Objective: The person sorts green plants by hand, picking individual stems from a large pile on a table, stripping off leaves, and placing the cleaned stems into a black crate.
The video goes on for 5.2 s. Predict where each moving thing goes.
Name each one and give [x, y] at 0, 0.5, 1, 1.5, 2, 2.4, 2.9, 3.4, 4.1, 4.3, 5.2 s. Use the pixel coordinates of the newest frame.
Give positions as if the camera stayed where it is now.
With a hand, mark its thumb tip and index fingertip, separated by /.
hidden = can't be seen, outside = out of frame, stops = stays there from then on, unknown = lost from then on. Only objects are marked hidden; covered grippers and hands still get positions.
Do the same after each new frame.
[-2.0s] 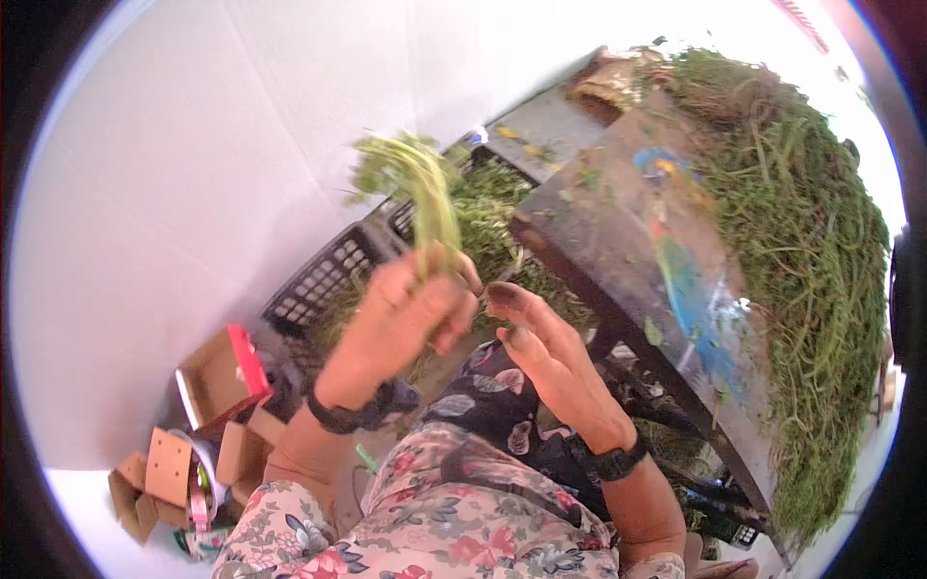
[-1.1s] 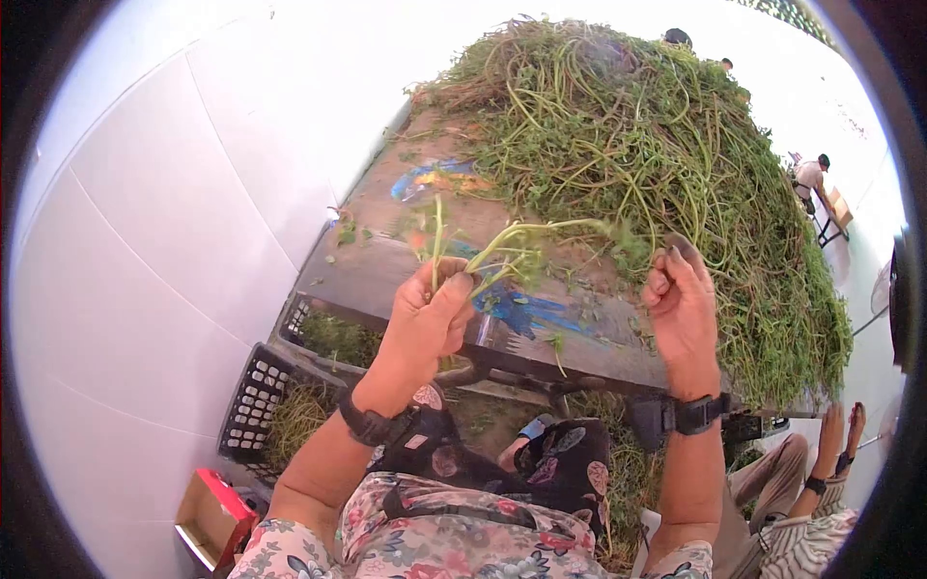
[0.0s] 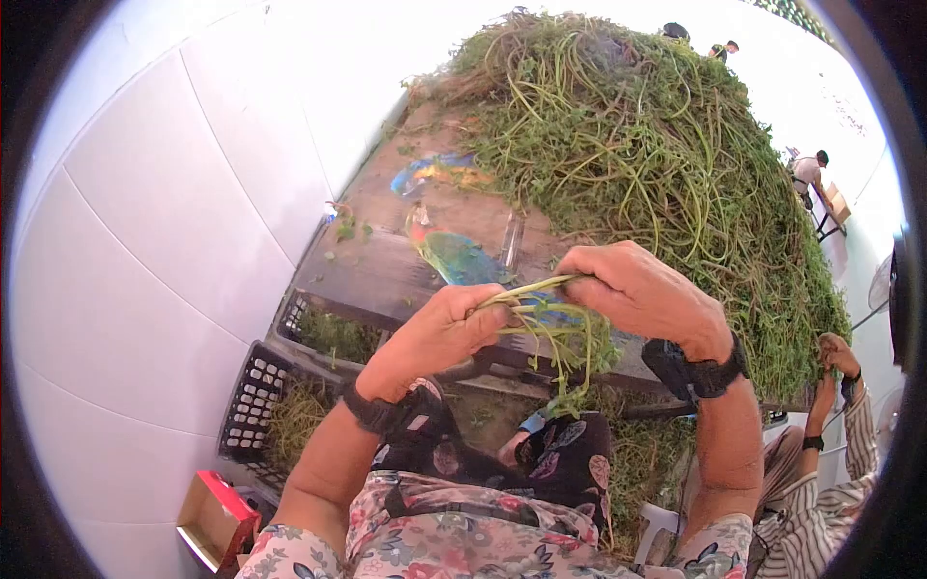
bunch of green stems: [533, 307] [551, 313] [542, 299] [533, 291] [535, 291] [536, 291] [524, 284] [532, 288] [528, 279] [531, 281] [514, 270]
left hand: [513, 309]/[519, 319] [529, 322]/[514, 330] [530, 298]/[512, 318] [515, 290]/[512, 308] [516, 294]/[513, 310] [516, 296]/[513, 310] [509, 287]/[508, 301] [517, 290]/[511, 305] [510, 280]/[507, 302] [514, 282]/[510, 303] [502, 273]/[497, 293]
right hand: [578, 290]/[573, 285] [631, 289]/[635, 282] [602, 243]/[606, 244] [649, 265]/[640, 251] [612, 297]/[611, 287] [617, 283]/[614, 274] [670, 237]/[661, 234] [616, 305]/[618, 298] [701, 248]/[685, 243] [629, 268]/[619, 264] [695, 237]/[683, 243]

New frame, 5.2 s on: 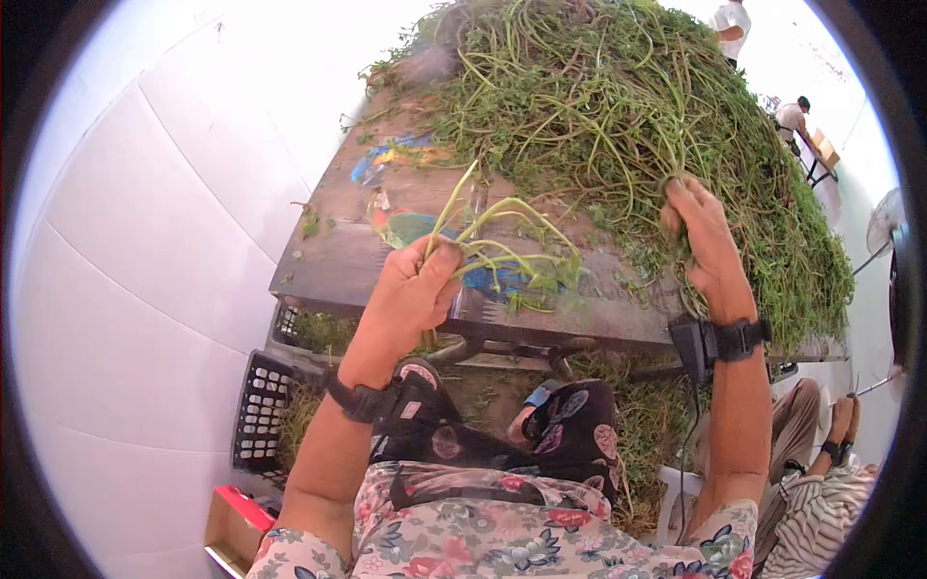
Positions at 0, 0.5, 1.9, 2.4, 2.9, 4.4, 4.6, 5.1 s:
bunch of green stems: [466, 240] [458, 238] [451, 230] [452, 229] [449, 226] [456, 230] [450, 229] [467, 237]
handful of green leaves: hidden hidden [611, 252] [622, 248] [632, 245] hidden hidden hidden
left hand: [453, 245]/[453, 267] [465, 251]/[455, 262] [461, 241]/[462, 261] [454, 240]/[457, 258] [454, 240]/[456, 259] [456, 242]/[457, 261] [456, 243]/[454, 261] [481, 255]/[477, 268]
right hand: [667, 183]/[655, 190] [542, 276]/[540, 245] [605, 211]/[590, 219] [521, 267]/[523, 244] [623, 215]/[615, 207] [555, 257]/[548, 233] [555, 262]/[548, 247] [588, 252]/[585, 238]

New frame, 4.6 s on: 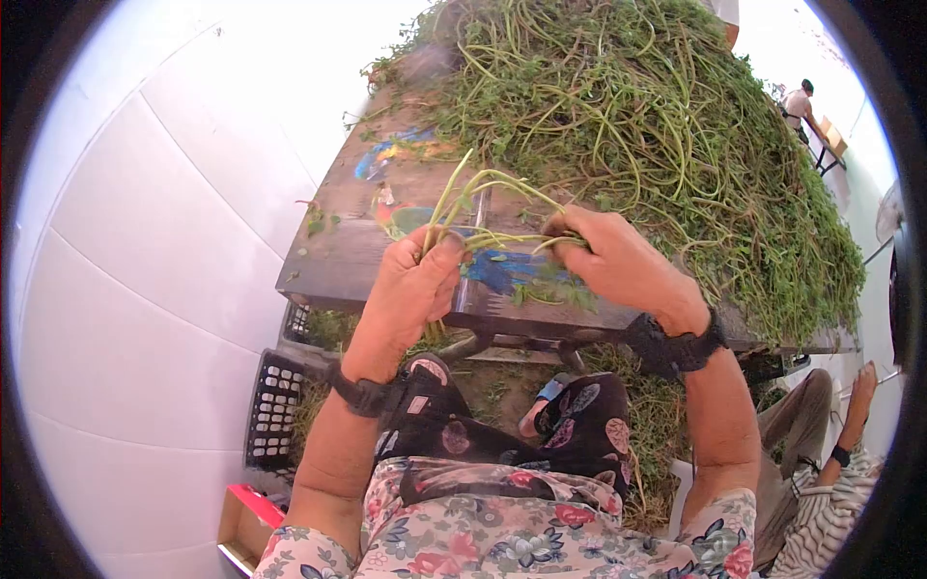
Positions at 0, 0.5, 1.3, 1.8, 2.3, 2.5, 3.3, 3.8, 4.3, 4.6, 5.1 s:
bunch of green stems: [452, 221] [469, 229] [321, 258] [194, 353] [219, 369] [241, 377] [236, 394] hidden hidden hidden hidden
handful of green leaves: hidden hidden [554, 407] [486, 388] hidden hidden hidden hidden hidden hidden hidden
left hand: [458, 236]/[457, 254] [483, 247]/[480, 261] [325, 260]/[337, 269] [191, 353]/[205, 354] [219, 370]/[227, 373] [237, 371]/[245, 371] [210, 394]/[212, 385] [237, 351]/[243, 345] [484, 260]/[492, 246] [494, 245]/[500, 243] [494, 247]/[497, 245]
right hand: [560, 252]/[553, 238] [593, 242]/[590, 228] [542, 368]/[533, 381] [476, 364]/[473, 368] [377, 323]/[378, 316] [387, 343]/[382, 349] [465, 370]/[460, 376] [449, 413]/[442, 403] [655, 250]/[643, 236] [639, 151]/[643, 141] [617, 192]/[611, 172]

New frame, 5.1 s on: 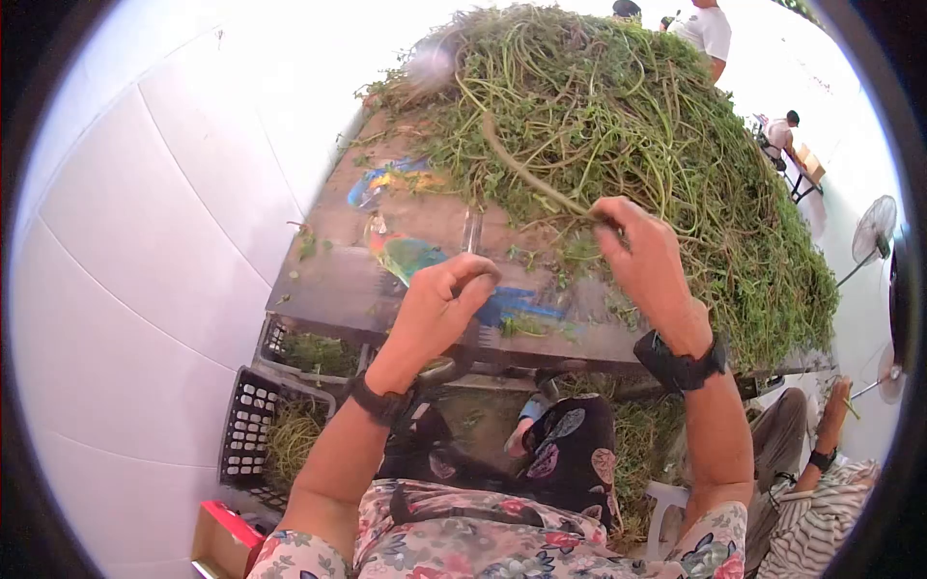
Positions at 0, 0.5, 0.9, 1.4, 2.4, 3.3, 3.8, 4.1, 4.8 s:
long green stem: [547, 188] [520, 262] [552, 264] [543, 223] [536, 225] [549, 226] [549, 236] [560, 261] [463, 164]
left hand: [488, 279]/[490, 277] [477, 272]/[478, 264] [485, 271]/[480, 270] [467, 256]/[469, 264] [470, 256]/[471, 269] [470, 256]/[476, 259] [470, 256]/[473, 263] [474, 262]/[477, 271] [443, 238]/[447, 247]
right hand: [605, 230]/[600, 212] [566, 256]/[554, 237] [612, 275]/[603, 253] [581, 249]/[568, 222] [582, 244]/[567, 235] [611, 251]/[596, 261] [617, 282]/[611, 291] [647, 294]/[645, 289] [711, 190]/[703, 184]

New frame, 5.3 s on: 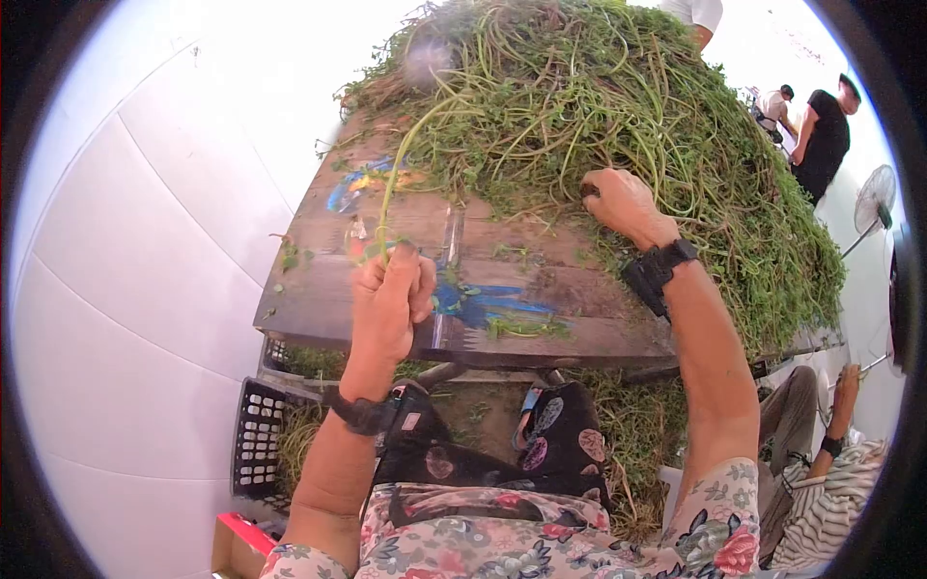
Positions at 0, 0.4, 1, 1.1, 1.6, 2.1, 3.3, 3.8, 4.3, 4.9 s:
long green stem: [401, 151] [397, 152] [402, 149] [397, 148] [457, 167] [440, 169] [492, 270] [504, 271] [326, 176] [570, 314]
branched green stem: hidden [566, 167] [683, 146] [664, 148] [515, 215] [525, 236] hidden hidden hidden hidden
left hand: [405, 244]/[401, 289] [406, 241]/[412, 286] [413, 248]/[426, 275] [411, 246]/[427, 267] [435, 257]/[459, 274] [441, 260]/[460, 272] [457, 290]/[457, 295] [452, 285]/[451, 300] [402, 241]/[419, 262] [514, 310]/[501, 325]
right hand: [595, 198]/[595, 191] [612, 176]/[612, 163] [699, 93]/[696, 104] [678, 102]/[673, 111] [492, 231]/[490, 240] [506, 256]/[495, 253] [668, 214]/[658, 210] [532, 309]/[530, 292] [660, 269]/[652, 257] [560, 332]/[555, 320]

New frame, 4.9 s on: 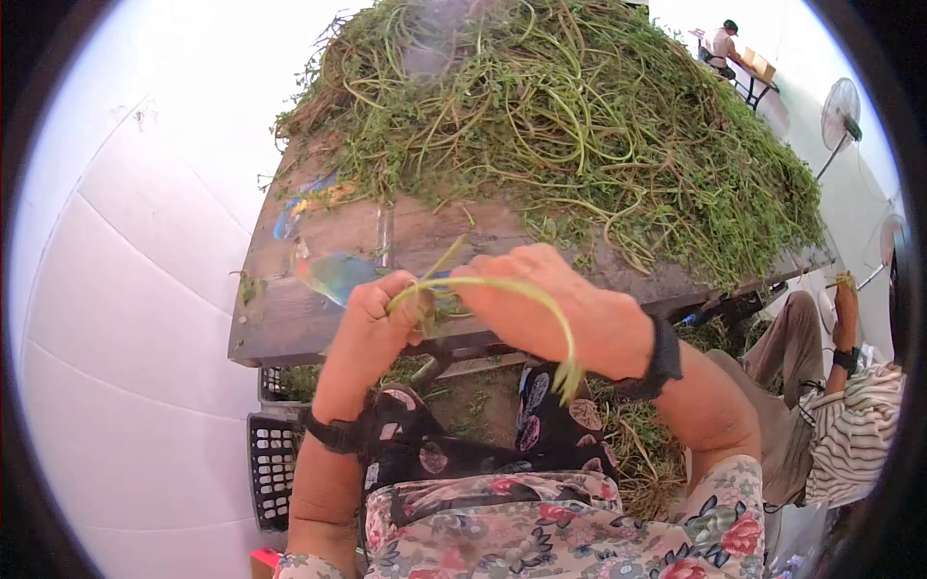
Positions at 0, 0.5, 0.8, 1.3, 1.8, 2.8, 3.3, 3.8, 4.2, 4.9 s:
long green stem: [492, 284] [481, 230] [478, 235] [348, 179] [338, 178] [347, 185] [327, 190] [324, 203] [318, 205] [302, 207]
curved pale green stem: hidden hidden hidden hidden [616, 136] [390, 278] [366, 263] [363, 270] [358, 277] [369, 297]
left hand: [431, 292]/[428, 309] [435, 286]/[448, 296] [431, 291]/[430, 307] [349, 257]/[347, 281] [343, 258]/[342, 293] [353, 260]/[382, 263] [354, 272]/[362, 268] [360, 273]/[368, 263] [346, 276]/[366, 264] [331, 273]/[352, 274]
right hand: [485, 304]/[478, 293] [490, 293]/[490, 287] [510, 288]/[510, 283] [628, 202]/[618, 190] [638, 130]/[645, 127] [416, 281]/[408, 265] [426, 291]/[412, 274] [444, 291]/[441, 292] [414, 335]/[420, 329] [437, 341]/[437, 336]

